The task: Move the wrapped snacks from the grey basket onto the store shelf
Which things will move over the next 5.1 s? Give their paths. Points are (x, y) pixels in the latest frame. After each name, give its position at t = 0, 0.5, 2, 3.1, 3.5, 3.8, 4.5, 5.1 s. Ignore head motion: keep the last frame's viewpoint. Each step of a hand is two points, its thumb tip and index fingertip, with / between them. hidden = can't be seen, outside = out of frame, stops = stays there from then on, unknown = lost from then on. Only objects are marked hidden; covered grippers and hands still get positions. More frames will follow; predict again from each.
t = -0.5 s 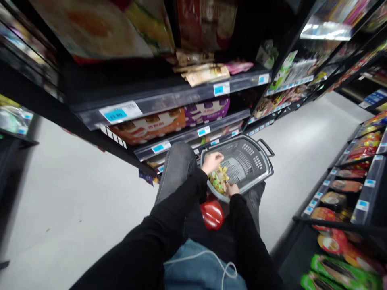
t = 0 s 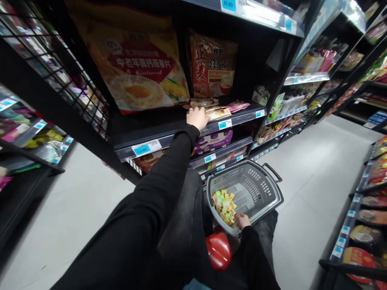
cream and brown stick sachet: (216, 114) (228, 117) (243, 209) (244, 204) (227, 194) (222, 189) (223, 186) (226, 190)
left hand: (209, 118)/(207, 113) (217, 121)/(218, 119) (237, 204)/(238, 202) (235, 194)/(235, 194) (231, 184)/(229, 182) (228, 181)/(228, 181) (228, 182)/(230, 176) (228, 181)/(226, 180)

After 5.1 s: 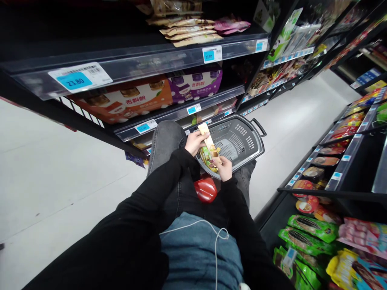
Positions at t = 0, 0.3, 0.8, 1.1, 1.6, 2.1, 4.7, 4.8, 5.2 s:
cream and brown stick sachet: hidden hidden hidden hidden hidden hidden (236, 80) (235, 132) (229, 152)
left hand: (211, 134)/(210, 134) (212, 135)/(209, 134) (213, 136)/(211, 136) (217, 142)/(216, 140) (218, 143)/(218, 138) (218, 143)/(217, 138) (204, 65)/(209, 69) (218, 110)/(221, 112) (220, 150)/(222, 143)

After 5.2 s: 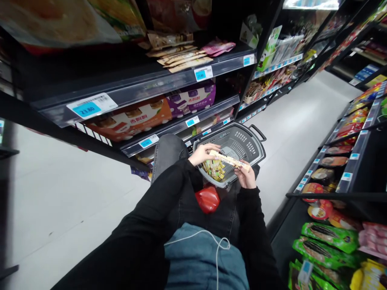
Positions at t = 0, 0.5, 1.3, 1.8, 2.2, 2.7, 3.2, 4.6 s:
cream and brown stick sachet: (227, 160) (227, 162) (228, 162) (224, 169) (224, 173) (227, 175) (224, 162) (213, 154)
left hand: (218, 158)/(220, 151) (220, 159)/(221, 157) (220, 158)/(220, 155) (223, 168)/(221, 168) (216, 178)/(222, 173) (213, 179)/(220, 177) (216, 154)/(216, 152) (212, 145)/(209, 136)
right hand: (240, 167)/(241, 161) (237, 166)/(240, 163) (238, 164)/(246, 164) (234, 165)/(237, 164) (243, 163)/(239, 167) (247, 164)/(242, 168) (240, 169)/(238, 169) (216, 168)/(219, 172)

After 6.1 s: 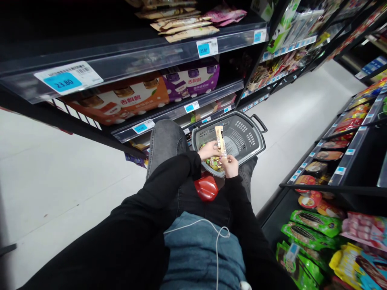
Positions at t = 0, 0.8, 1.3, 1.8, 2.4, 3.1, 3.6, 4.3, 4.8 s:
cream and brown stick sachet: hidden hidden hidden (220, 48) (217, 140) (219, 138) (218, 143) (212, 164) (228, 156)
left hand: (225, 156)/(223, 146) (210, 118)/(214, 117) unknown

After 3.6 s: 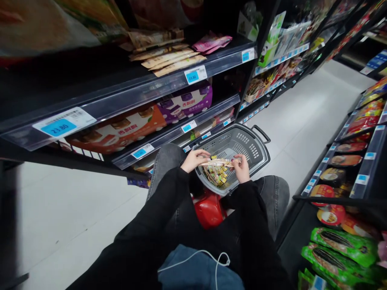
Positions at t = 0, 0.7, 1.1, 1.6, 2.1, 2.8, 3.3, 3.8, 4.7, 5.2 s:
cream and brown stick sachet: (216, 163) (211, 186) (228, 176) (232, 175) (229, 163) (226, 160) (209, 173) (220, 162) (231, 167) (227, 164)
left hand: (210, 160)/(210, 156) (226, 176)/(219, 181) (222, 182)/(228, 177) (214, 186)/(227, 174) (214, 159)/(218, 160) (213, 157)/(213, 152) (212, 154)/(210, 149) (220, 169)/(218, 164) (220, 171)/(221, 170) (217, 162)/(217, 162)
right hand: (232, 160)/(235, 158) (225, 165)/(225, 165) (245, 160)/(243, 160) (250, 159)/(247, 158) (245, 163)/(244, 162) (240, 167)/(242, 160) unknown

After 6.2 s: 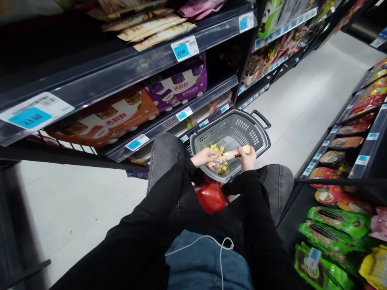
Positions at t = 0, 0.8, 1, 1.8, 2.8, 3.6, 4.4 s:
cream and brown stick sachet: (230, 155) (220, 159) (216, 163) hidden hidden hidden hidden
cream and brown stick sachet: hidden hidden hidden outside (226, 150) (219, 154) (224, 146)
left hand: (222, 162)/(222, 160) (194, 130)/(196, 127) (156, 77)/(161, 72) (129, 3)/(133, 12) (218, 153)/(217, 142) (222, 149)/(224, 152) (216, 146)/(216, 136)
right hand: (238, 147)/(244, 147) (230, 159)/(229, 160) (223, 165)/(223, 166) (221, 167)/(221, 166) (241, 150)/(243, 146) (237, 148)/(237, 147) (241, 151)/(242, 148)

